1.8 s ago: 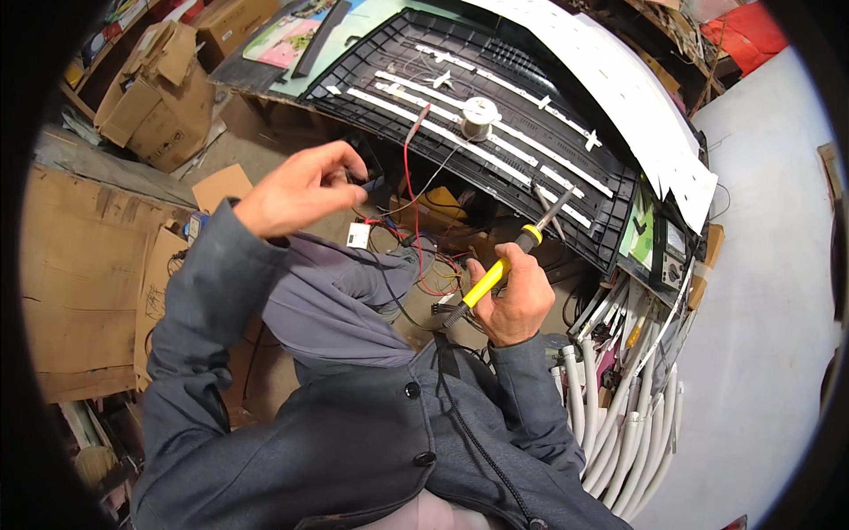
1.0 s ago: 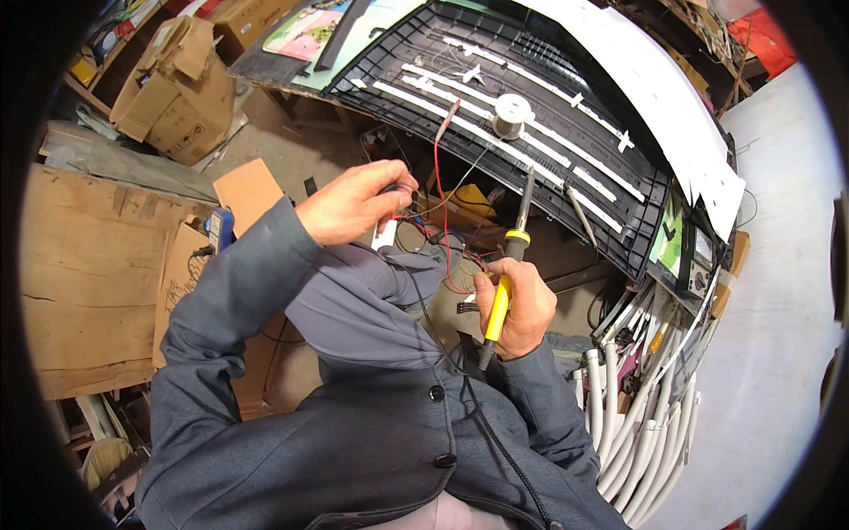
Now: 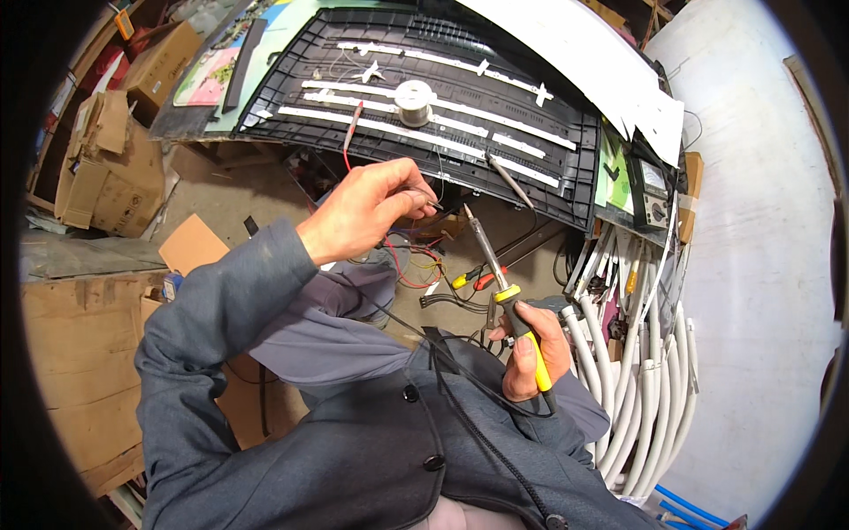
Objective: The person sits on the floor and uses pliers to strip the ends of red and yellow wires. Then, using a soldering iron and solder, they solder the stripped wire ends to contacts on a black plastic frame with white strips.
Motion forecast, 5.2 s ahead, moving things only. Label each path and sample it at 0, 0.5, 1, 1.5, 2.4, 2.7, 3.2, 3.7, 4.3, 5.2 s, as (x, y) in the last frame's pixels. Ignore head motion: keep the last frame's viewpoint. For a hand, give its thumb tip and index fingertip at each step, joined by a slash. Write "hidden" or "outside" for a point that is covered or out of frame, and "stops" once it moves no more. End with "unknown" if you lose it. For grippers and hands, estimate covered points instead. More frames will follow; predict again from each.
yellow and black soldering iron: (508, 298) (494, 303) (486, 302) (482, 300) (480, 300) (478, 300) (477, 301) (480, 301) (482, 298) (475, 206)
short thin dark wire: (424, 199) (419, 193) (416, 193) (418, 189) (417, 190) (417, 190) (415, 190) (416, 187) (416, 191) (435, 221)
left hand: (419, 197)/(426, 199) (412, 196)/(420, 194) (412, 197)/(418, 192) (412, 196)/(417, 194) (411, 197)/(418, 195) (412, 197)/(418, 195) (412, 196)/(418, 195) (412, 195)/(416, 192) (413, 195)/(417, 195) (426, 229)/(426, 218)
right hand: (519, 341)/(521, 304) (504, 343)/(504, 309) (491, 343)/(494, 312) (489, 343)/(491, 315) (488, 343)/(488, 315) (486, 343)/(485, 315) (485, 343)/(484, 316) (486, 344)/(486, 317) (486, 340)/(491, 313) (455, 237)/(456, 213)

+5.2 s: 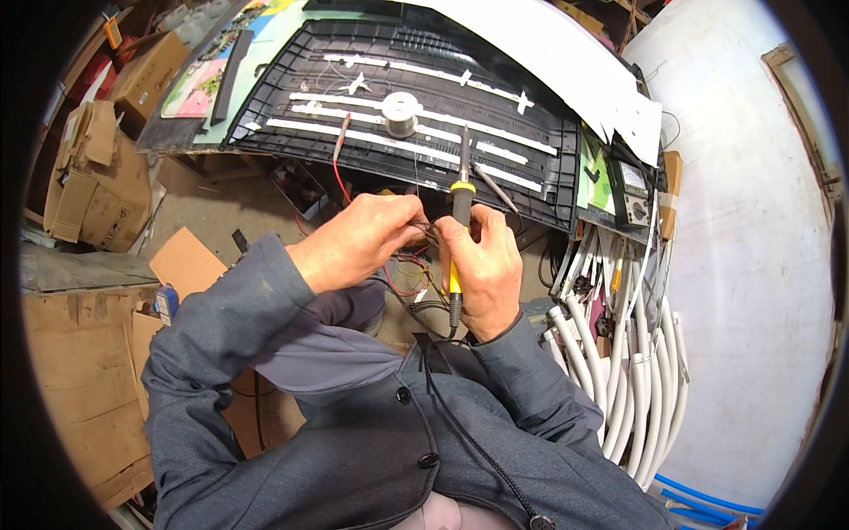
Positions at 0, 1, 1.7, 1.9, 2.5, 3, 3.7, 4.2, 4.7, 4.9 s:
yellow and black soldering iron: (462, 212) (485, 248) (469, 300) (469, 299) (469, 297) (468, 297) (468, 295) (475, 292) (491, 230) (486, 194)
short thin dark wire: (424, 228) (416, 206) (415, 198) (415, 197) (417, 197) (416, 198) (417, 197) (414, 195) (404, 178) (384, 148)
left hand: (416, 236)/(415, 226) (408, 205)/(413, 208) (407, 195)/(413, 201) (409, 195)/(414, 201) (410, 196)/(416, 202) (410, 194)/(416, 202) (411, 195)/(414, 202) (407, 194)/(411, 200) (398, 173)/(396, 183) (380, 144)/(383, 154)
right hand: (444, 243)/(445, 220) (486, 289)/(487, 261) (472, 346)/(478, 317) (479, 344)/(477, 317) (480, 341)/(475, 314) (479, 342)/(475, 315) (474, 341)/(475, 313) (479, 336)/(482, 307) (502, 271)/(510, 239) (498, 230)/(503, 203)

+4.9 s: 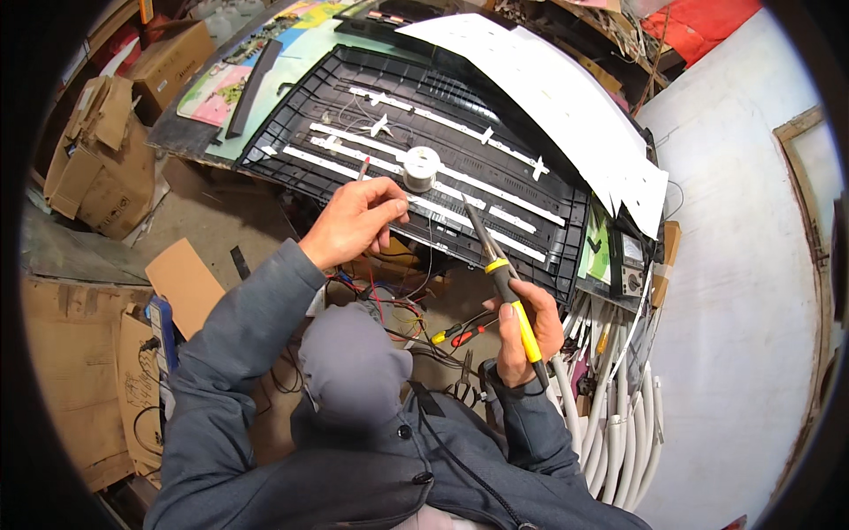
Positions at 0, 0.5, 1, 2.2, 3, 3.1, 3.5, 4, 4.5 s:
yellow and black soldering iron: (500, 272) (514, 240) (507, 250) (489, 224) (486, 223) stops
short thin dark wire: (406, 208) (412, 220) (419, 302) (421, 191) (417, 197) (420, 197) (431, 194) stops
left hand: (403, 204)/(404, 213) (407, 226)/(408, 223) (411, 304)/(424, 301) (421, 181)/(420, 176) (424, 183)/(422, 183) (425, 183)/(423, 185) (433, 182)/(429, 185) stops
right hand: (506, 308)/(515, 282) (521, 268)/(527, 249) (515, 275)/(521, 258) (498, 245)/(502, 231) (495, 247)/(500, 231) (494, 246)/(500, 231) (493, 245)/(499, 230) stops

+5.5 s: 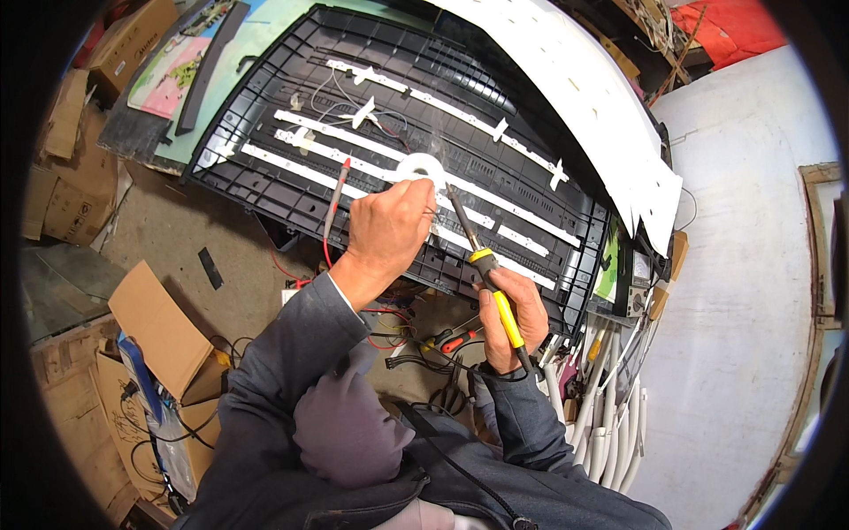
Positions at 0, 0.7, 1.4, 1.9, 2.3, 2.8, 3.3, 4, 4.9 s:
yellow and black soldering iron: (483, 261) (483, 261) (469, 263) (464, 260) (452, 258) (444, 254) stops
short thin dark wire: (430, 211) (429, 210) (370, 197) (392, 189) (379, 188) (379, 189) (380, 191) (379, 190) (382, 179)
short white LED strip piece: hidden hidden (412, 172) (412, 172) (412, 172) (412, 172) (412, 172) (412, 172) (405, 191)
left hand: (430, 197)/(427, 192) (429, 196)/(427, 189) (372, 181)/(370, 181) (397, 183)/(394, 180) (384, 186)/(379, 185) (384, 183)/(380, 184) (385, 194)/(379, 190) (386, 192)/(379, 190) (382, 178)/(385, 181)
right hand: (482, 295)/(493, 276) (483, 295)/(496, 277) (473, 300)/(482, 282) (466, 299)/(477, 279) (453, 297)/(464, 275) (447, 290)/(457, 268) stops

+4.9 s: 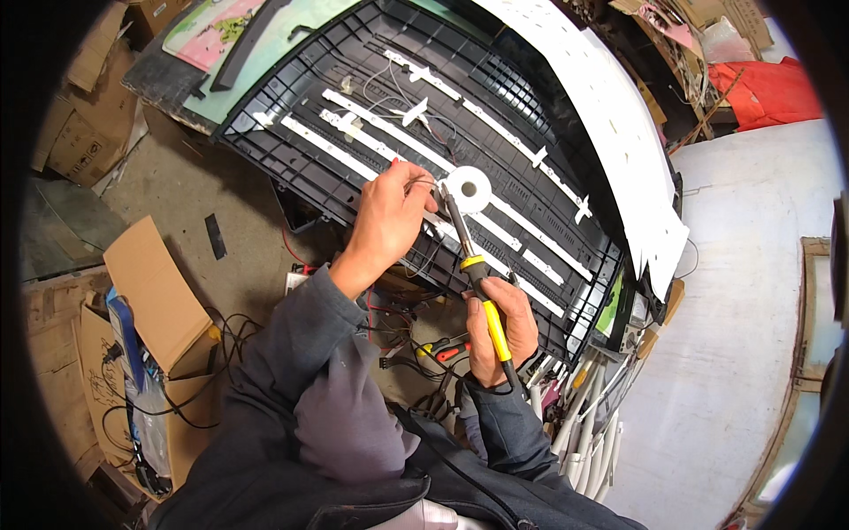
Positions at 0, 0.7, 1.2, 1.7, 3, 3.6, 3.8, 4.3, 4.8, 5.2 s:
yellow and black soldering iron: (475, 268) (501, 277) (531, 304) (534, 303) (515, 282) (514, 290) stops
short thin dark wire: (424, 183) (419, 200) (428, 191) (436, 183) (460, 180) (416, 189) (408, 182) (394, 178) (403, 180) (410, 181)
short white LED strip piece: (443, 199) (424, 229) (441, 204) (457, 179) (469, 183) (446, 184) stops
left hand: (425, 182)/(426, 185) (422, 203)/(403, 198) (418, 210)/(403, 205) (443, 195)/(432, 193) (462, 187)/(467, 170) (415, 190)/(424, 192) (394, 173)/(411, 188) (390, 182)/(403, 177) (381, 189)/(390, 174) (393, 198)/(394, 191)
right hand: (472, 303)/(485, 284) (498, 315)/(512, 295) (518, 340)/(540, 327) (522, 337)/(543, 323) (508, 315)/(524, 298) (507, 324)/(524, 307) (506, 325)/(521, 307) (504, 324)/(519, 307) (506, 327)/(521, 309) (509, 332)/(523, 312)

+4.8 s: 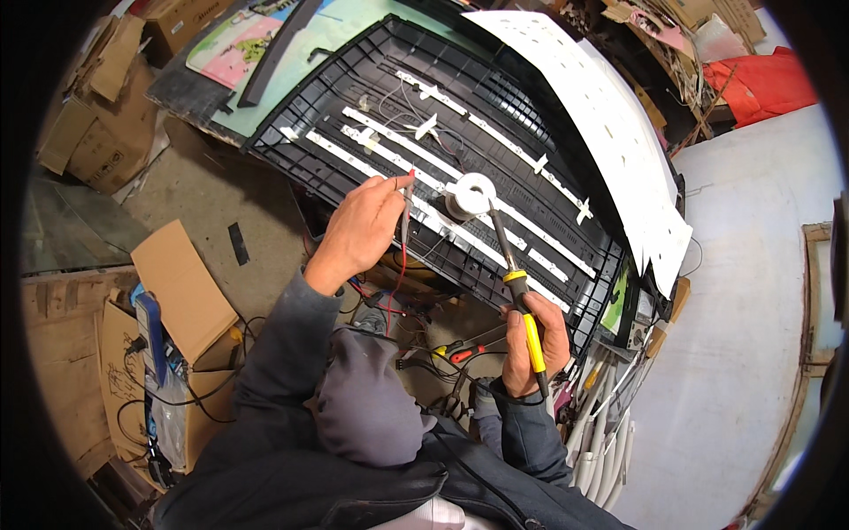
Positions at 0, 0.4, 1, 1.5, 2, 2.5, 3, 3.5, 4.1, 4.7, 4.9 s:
yellow and black soldering iron: (516, 281) (517, 283) (510, 275) (498, 265) (494, 261) stops
short thin dark wire: (418, 186) (424, 187) (435, 188) (434, 189) (444, 189) stops
short white LED strip piece: (459, 188) (459, 188) (459, 188) (459, 188) (459, 191) (459, 194) (456, 217) (452, 221) stops
left hand: (399, 194)/(406, 182) (410, 201)/(410, 196) (444, 188)/(438, 184) (442, 193)/(440, 192) (444, 192)/(445, 197) (446, 190)/(446, 197) (446, 189)/(447, 196) (446, 192)/(445, 199) stops
right hand: (513, 316)/(526, 299) (516, 319)/(528, 300) (505, 311)/(520, 293) (495, 299)/(509, 280) (497, 292)/(506, 274) stops

